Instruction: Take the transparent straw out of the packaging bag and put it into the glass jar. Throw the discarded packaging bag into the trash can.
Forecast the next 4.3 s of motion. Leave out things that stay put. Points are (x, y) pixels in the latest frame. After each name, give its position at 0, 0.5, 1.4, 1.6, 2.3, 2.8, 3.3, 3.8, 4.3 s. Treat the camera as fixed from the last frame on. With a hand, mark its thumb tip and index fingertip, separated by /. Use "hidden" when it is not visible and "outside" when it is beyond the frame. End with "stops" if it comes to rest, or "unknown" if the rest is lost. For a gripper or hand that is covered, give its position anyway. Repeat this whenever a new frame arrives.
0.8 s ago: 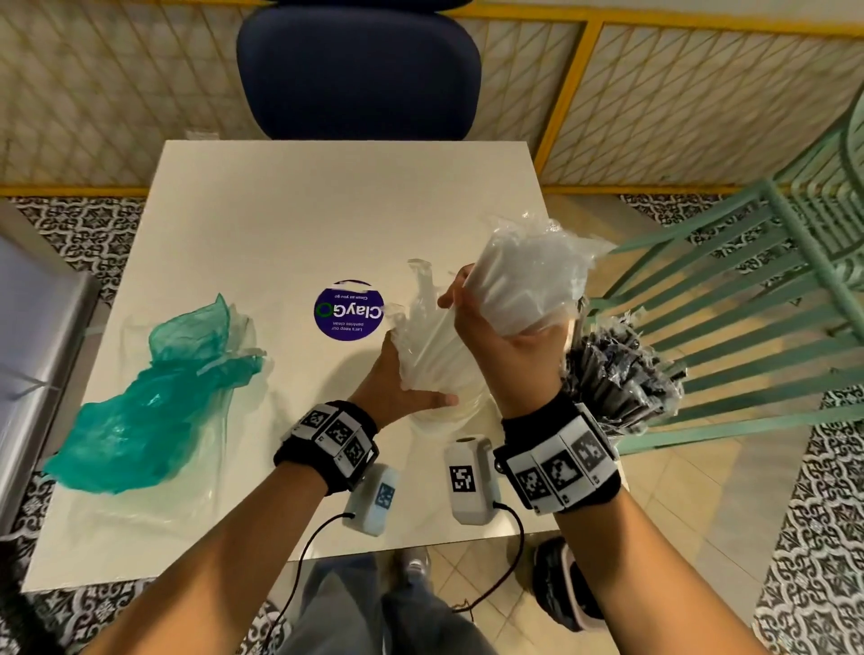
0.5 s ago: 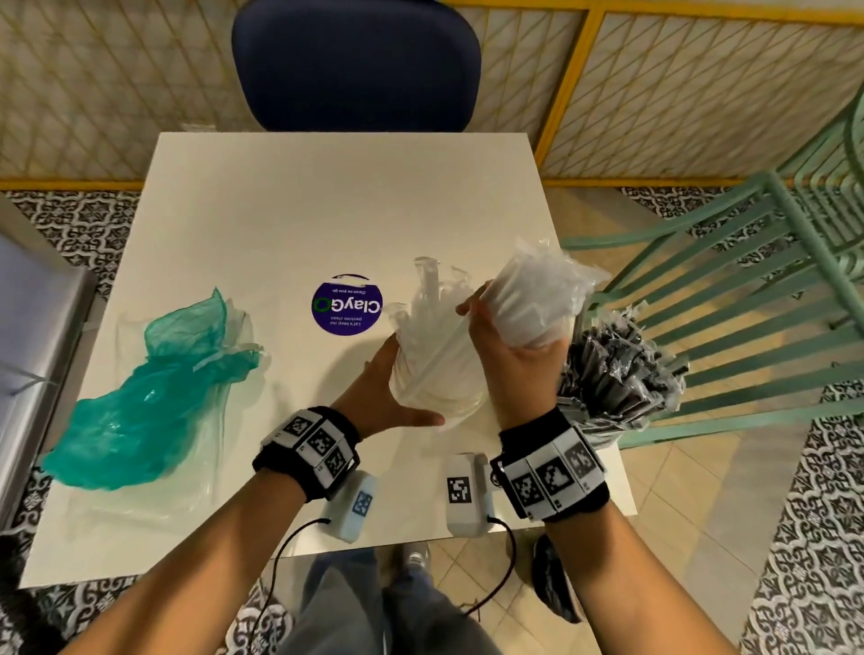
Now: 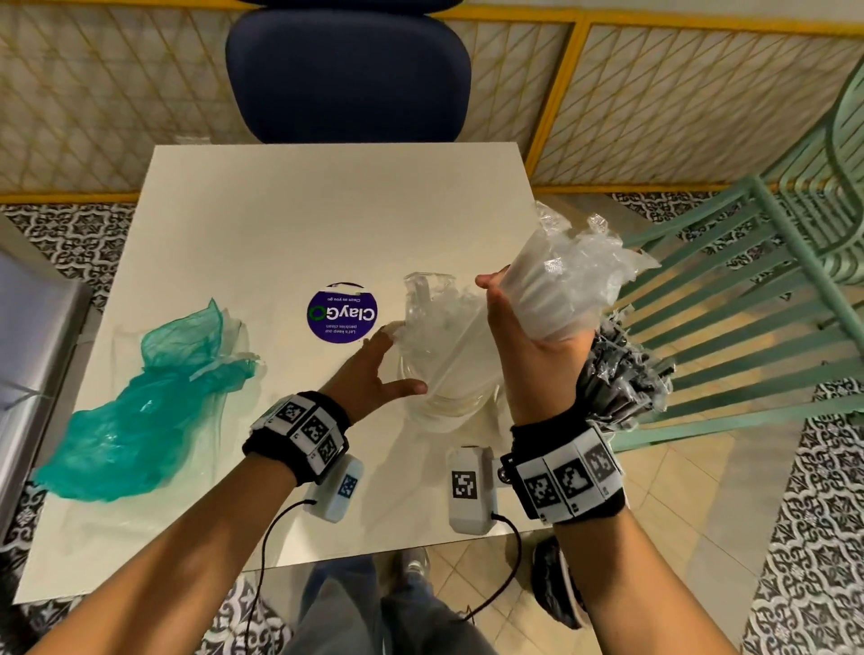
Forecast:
bundle of transparent wrapped straws: (560, 284) (491, 329) (441, 329) (431, 327) (435, 347) stops
glass jar for transparent straws: (447, 378) (440, 382) (421, 374) (424, 370) (429, 386) stops
teal plastic bag: (146, 416) (146, 416) (146, 416) (146, 416) (146, 416) (166, 413) (141, 430) (165, 465) hidden
clear plastic packaging bag: (175, 479) (175, 479) (175, 479) (175, 479) (175, 479) (181, 509) (143, 475) (132, 472) hidden
left hand: (437, 381)/(410, 318) (453, 396)/(429, 332) (452, 411)/(425, 349) (451, 412)/(403, 344) outside/(69, 475) (93, 517)/(124, 467) (103, 440)/(113, 450) outside/(12, 469) unknown
right hand: (487, 293)/(512, 276) (447, 336)/(475, 307) (413, 354)/(434, 327) (403, 371)/(475, 294) (233, 482)/(173, 417) (200, 470)/(170, 436) (128, 463)/(143, 413) (178, 458)/(184, 424) unknown

